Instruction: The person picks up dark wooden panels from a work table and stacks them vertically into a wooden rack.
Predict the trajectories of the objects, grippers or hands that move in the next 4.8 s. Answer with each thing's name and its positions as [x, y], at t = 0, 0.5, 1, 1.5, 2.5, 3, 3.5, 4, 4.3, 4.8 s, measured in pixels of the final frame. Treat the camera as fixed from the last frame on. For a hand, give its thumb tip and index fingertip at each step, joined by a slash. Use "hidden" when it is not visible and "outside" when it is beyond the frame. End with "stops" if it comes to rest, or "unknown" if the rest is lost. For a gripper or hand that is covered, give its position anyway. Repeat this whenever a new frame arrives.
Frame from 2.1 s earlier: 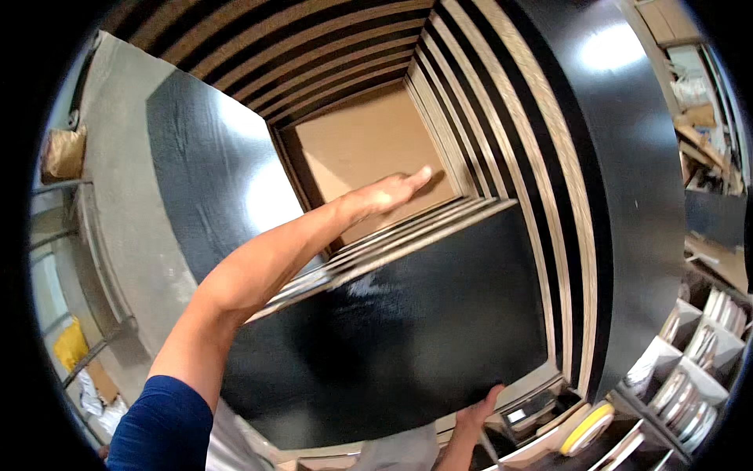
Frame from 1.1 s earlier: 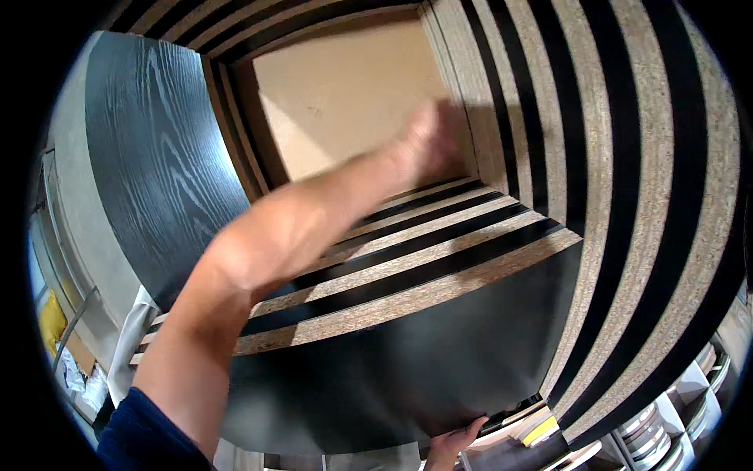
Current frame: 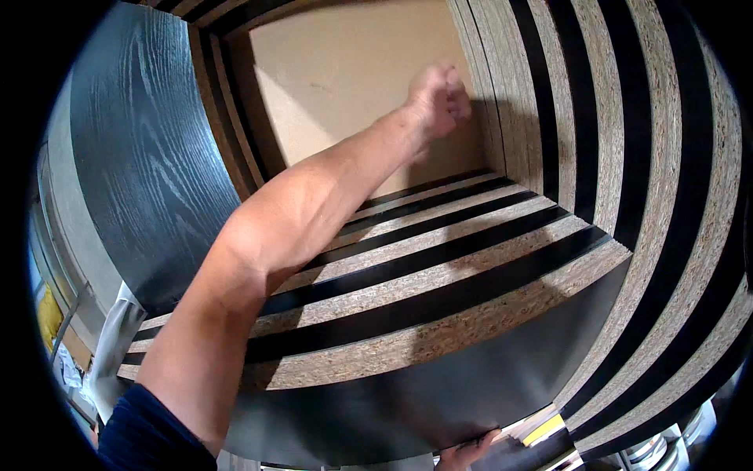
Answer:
black wood-grain panel: [418, 406] [406, 340] [444, 400] [438, 408] [430, 404] [402, 403] [372, 397] [332, 354] [428, 290] [348, 348]
left hand: [462, 79]/[458, 102] [560, 216]/[516, 199] [524, 266]/[474, 239] [519, 224]/[486, 225] [554, 249]/[484, 171] [529, 212]/[452, 157] [319, 365]/[265, 216] [231, 366]/[244, 358] [226, 362]/[245, 348] [230, 375]/[249, 359]
right hand: [496, 432]/[481, 416] [495, 429]/[484, 405] [505, 395]/[491, 374] [513, 395]/[501, 374] [510, 370]/[515, 346] [475, 389]/[466, 361] [453, 409]/[432, 387] [505, 401]/[480, 380] [532, 386]/[506, 371] [521, 374]/[506, 362]

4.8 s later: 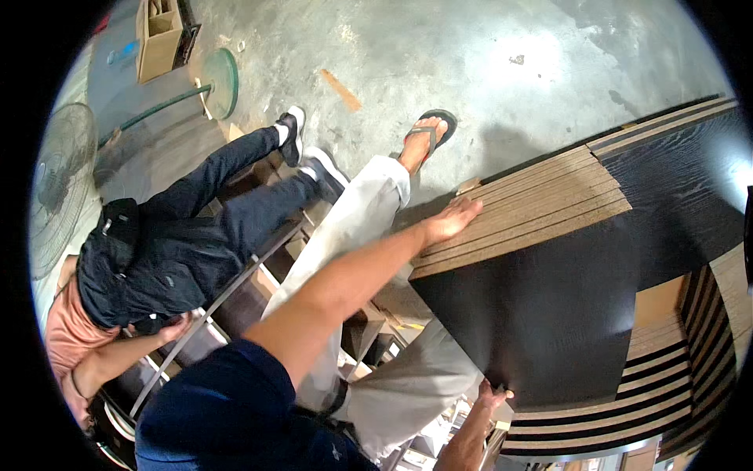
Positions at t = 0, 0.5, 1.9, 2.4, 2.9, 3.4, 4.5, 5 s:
black wood-grain panel: [541, 309] [541, 331] [550, 356] [549, 334] [533, 297] [557, 325] [562, 331] [548, 350]
left hand: [481, 204]/[472, 199] [469, 194]/[464, 200] [482, 189]/[474, 185] [471, 190]/[465, 188] [475, 180]/[467, 188] [502, 222]/[503, 189] [498, 188]/[475, 158] [604, 138]/[570, 130]
right hand: [516, 388]/[510, 374] [524, 373]/[507, 349] [524, 382]/[506, 362] [523, 382]/[503, 357] [512, 374]/[495, 352] [486, 356]/[478, 336] [482, 389]/[481, 370] [581, 398]/[587, 403]

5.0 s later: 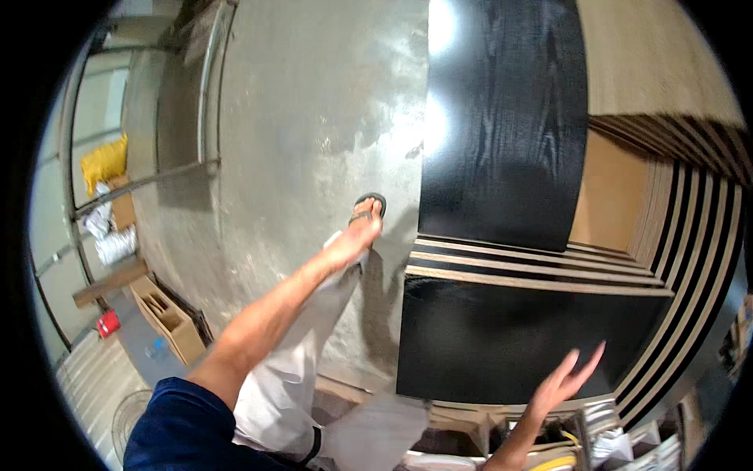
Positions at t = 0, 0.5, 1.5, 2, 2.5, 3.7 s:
black wood-grain panel: [506, 118] [496, 136] [507, 64] [487, 7] outside hidden
left hand: [381, 227]/[380, 236] [448, 154]/[433, 143] [425, 179]/[411, 175] outside outside [225, 30]/[230, 48]
right hand: [576, 350]/[601, 341] [575, 164]/[584, 180] [508, 178]/[546, 173] [505, 48]/[535, 37] [504, 1]/outside outside

